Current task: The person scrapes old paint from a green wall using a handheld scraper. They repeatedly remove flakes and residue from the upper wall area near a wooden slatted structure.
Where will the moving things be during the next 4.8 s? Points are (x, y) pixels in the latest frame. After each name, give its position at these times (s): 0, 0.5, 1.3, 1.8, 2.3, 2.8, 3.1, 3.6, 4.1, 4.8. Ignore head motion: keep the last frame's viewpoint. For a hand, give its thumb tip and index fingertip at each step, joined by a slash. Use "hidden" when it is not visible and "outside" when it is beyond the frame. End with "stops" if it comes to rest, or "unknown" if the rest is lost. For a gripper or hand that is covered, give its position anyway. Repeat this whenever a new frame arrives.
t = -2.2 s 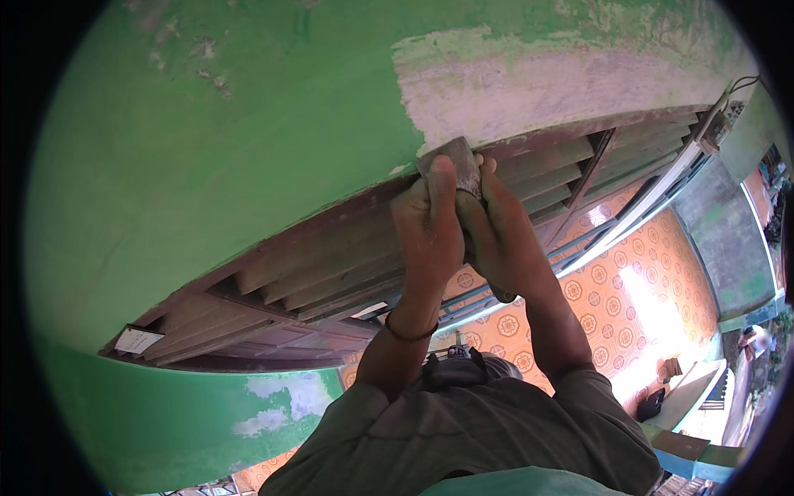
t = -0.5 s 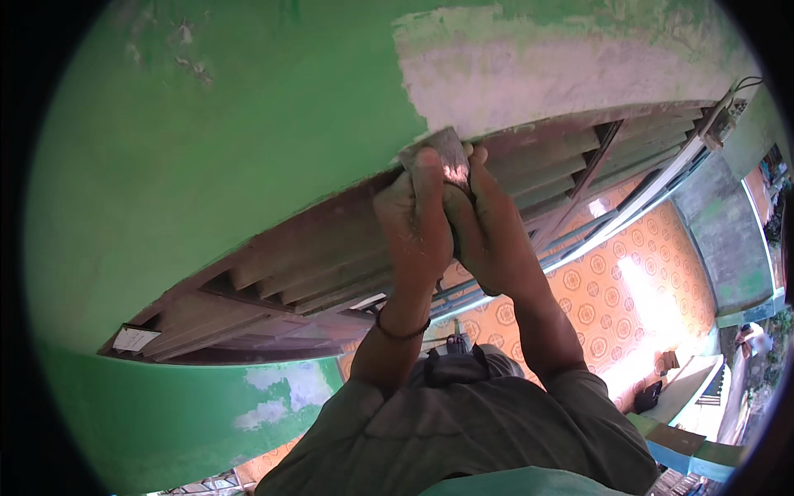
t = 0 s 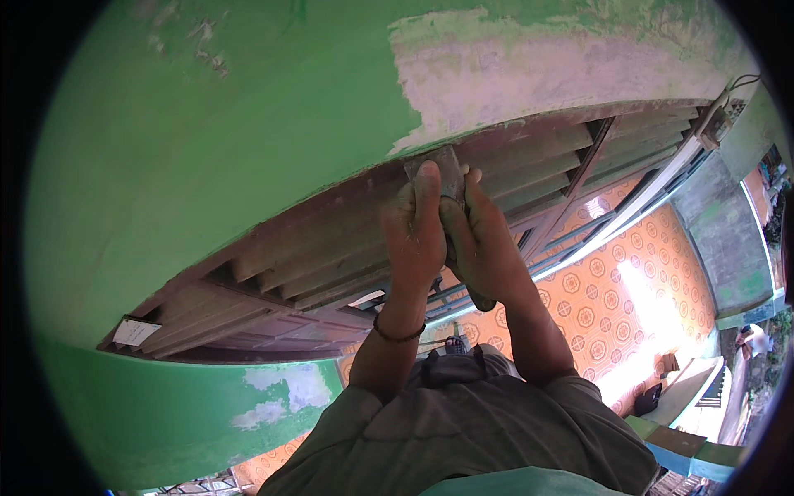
metal paint scraper: (450, 188) (465, 176) (436, 174) (427, 180) (430, 179) (432, 181) (436, 180) (444, 168) (451, 168) (451, 157)
left hand: (426, 170)/(457, 175) (444, 156)/(471, 173) (410, 175)/(423, 198) (399, 177)/(419, 197) (402, 184)/(418, 195) (411, 193)/(427, 220) (413, 180)/(443, 185) (415, 161)/(456, 147) (423, 167)/(464, 155) (422, 155)/(467, 144)
right hand: (447, 199)/(446, 180) (456, 189)/(470, 157) (420, 188)/(434, 179) (418, 188)/(419, 175) (411, 194)/(423, 186) (415, 198)/(433, 179) (427, 195)/(429, 178) (437, 187)/(426, 173) (447, 189)/(434, 176) (445, 182)/(434, 171)

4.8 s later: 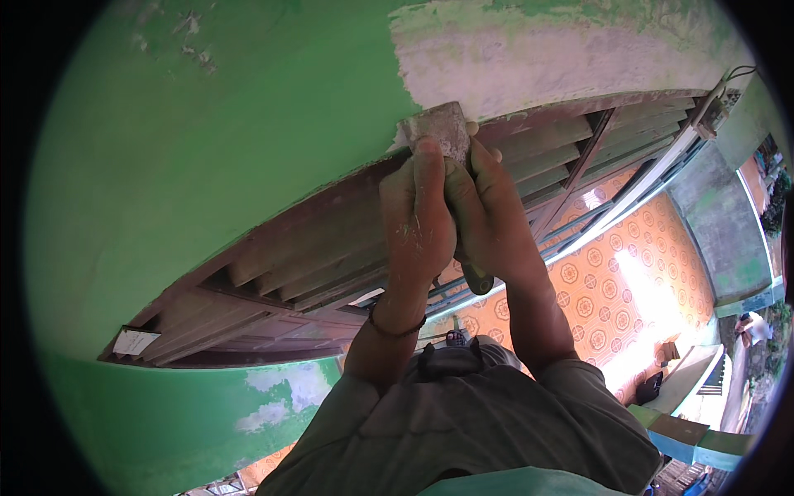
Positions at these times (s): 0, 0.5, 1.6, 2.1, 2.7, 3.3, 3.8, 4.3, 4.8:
metal paint scraper: (452, 151) (450, 138) (439, 153) (437, 178) (426, 156) (432, 181) (425, 173) (416, 144) (422, 168)
left hand: (423, 150)/(468, 138) (426, 135)/(460, 124) (412, 149)/(457, 142) (414, 160)/(452, 157) (391, 147)/(444, 146) (407, 164)/(448, 164) (398, 163)/(440, 155) (389, 136)/(422, 128) (393, 152)/(438, 151)
right hand: (447, 178)/(434, 166) (444, 161)/(434, 141) (436, 179)/(428, 168) (430, 190)/(423, 176) (424, 182)/(417, 157) (430, 188)/(420, 188) (423, 196)/(417, 184) (420, 170)/(416, 153) (418, 181)/(413, 172)

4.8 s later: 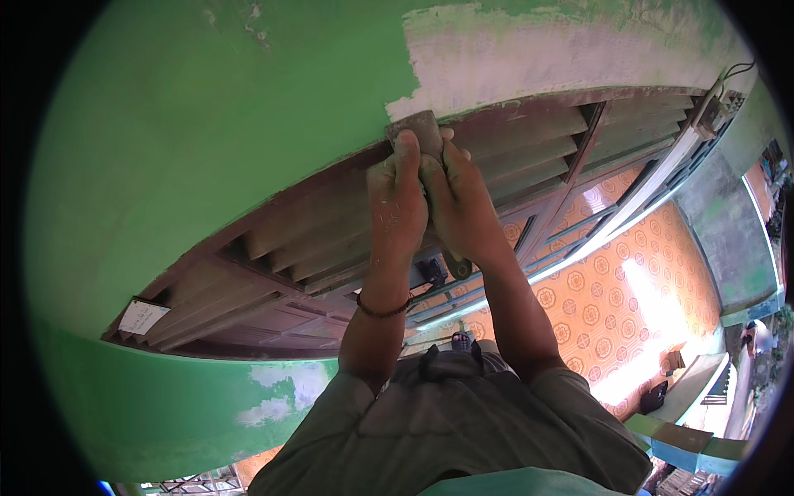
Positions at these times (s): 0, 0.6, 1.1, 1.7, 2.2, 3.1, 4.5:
metal paint scraper: (429, 149) (428, 148) (431, 149) (446, 179) (450, 170) (456, 159) (456, 129)
left hand: (404, 132)/(443, 135) (404, 127)/(437, 136) (406, 126)/(443, 137) (417, 124)/(456, 145) (417, 123)/(465, 143) (429, 107)/(474, 132) (423, 82)/(472, 107)
right hand: (425, 160)/(421, 154) (424, 151)/(421, 145) (426, 155)/(421, 148) (455, 214)/(436, 212) (458, 216)/(443, 224) (463, 203)/(447, 214) (464, 183)/(449, 196)

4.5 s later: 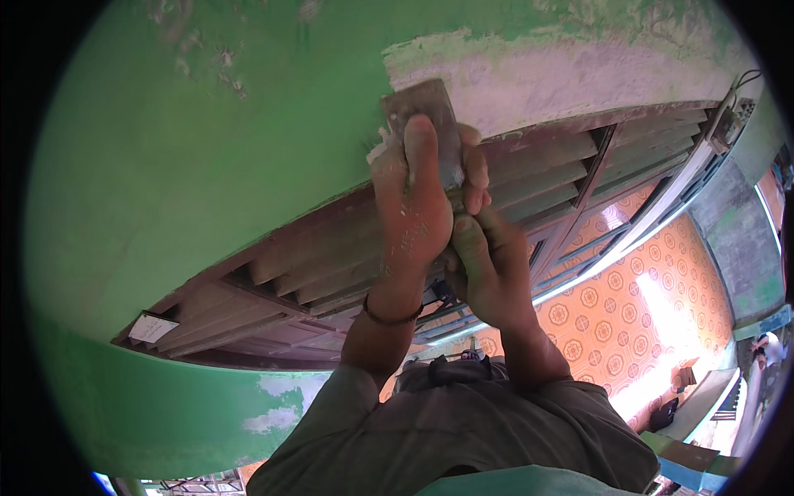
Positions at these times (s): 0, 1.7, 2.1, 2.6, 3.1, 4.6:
metal paint scraper: (450, 167) (450, 165) (448, 131) (451, 124) (452, 135) (444, 171)
left hand: (413, 120)/(467, 143) (407, 91)/(465, 118) (403, 76)/(468, 103) (410, 65)/(476, 92) (407, 59)/(472, 86) (401, 139)/(458, 151)
right hand: (460, 223)/(445, 235) (462, 200)/(444, 223) (464, 195)/(451, 221) (471, 188)/(453, 217) (473, 165)/(448, 189) (459, 235)/(446, 250)

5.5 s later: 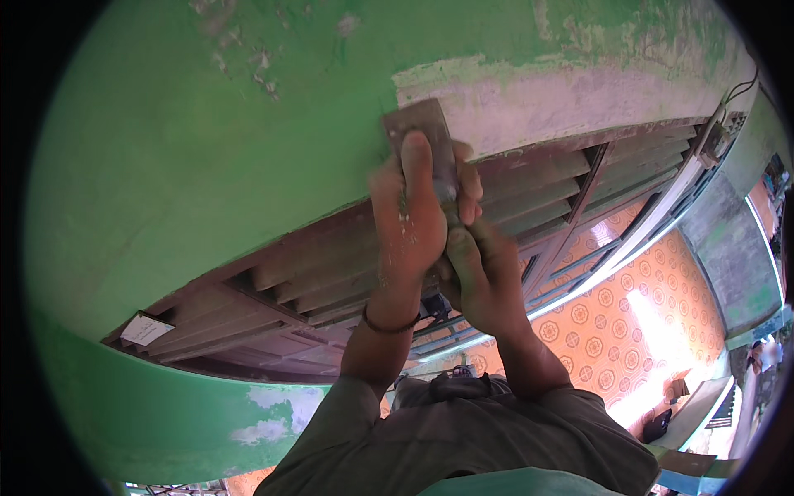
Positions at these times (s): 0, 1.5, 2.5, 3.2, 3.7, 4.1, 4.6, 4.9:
metal paint scraper: (445, 182) (449, 175) (452, 173) (444, 216) (440, 218) (436, 222) (435, 221) (431, 212)
left hand: (410, 136)/(463, 156) (418, 114)/(468, 147) (423, 104)/(470, 139) (414, 167)/(460, 187) (407, 176)/(452, 194) (407, 174)/(451, 194) (407, 169)/(448, 190) (400, 157)/(447, 177)
right hand: (459, 237)/(440, 245) (458, 221)/(443, 237) (465, 208)/(437, 215) (452, 249)/(435, 260) (450, 267)/(436, 275) (443, 265)/(430, 273) (441, 260)/(428, 268) (436, 257)/(422, 260)

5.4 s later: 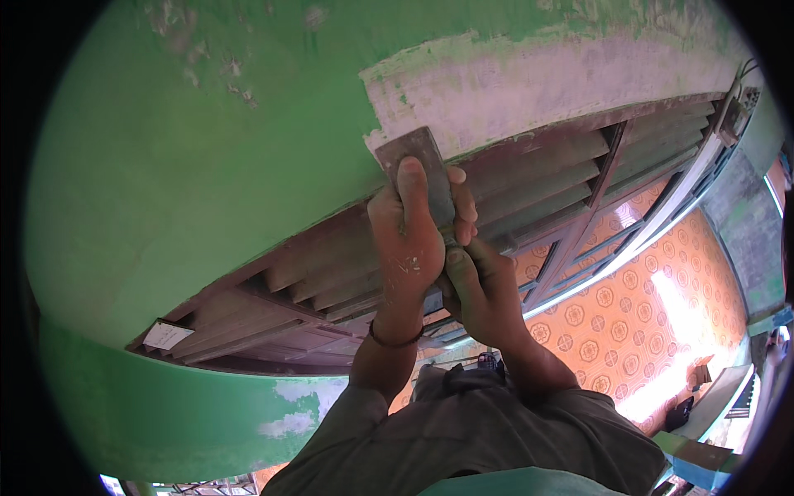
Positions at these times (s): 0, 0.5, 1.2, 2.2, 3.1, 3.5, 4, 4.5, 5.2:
metal paint scraper: (440, 207) (433, 200) (428, 169) (433, 181) (428, 154) (431, 172) (434, 145) (435, 201) (424, 169)
left hand: (404, 148)/(452, 169) (394, 141)/(448, 163) (380, 120)/(442, 142) (388, 110)/(449, 139) (376, 101)/(444, 125) (385, 100)/(449, 130) (385, 90)/(453, 122) (394, 139)/(449, 165) (373, 117)/(437, 143)
right hand: (450, 247)/(436, 253) (444, 243)/(432, 257) (444, 229)/(432, 242) (446, 222)/(432, 243) (446, 219)/(430, 241) (448, 211)/(435, 239) (449, 207)/(427, 223) (446, 239)/(428, 245) (447, 232)/(432, 244)

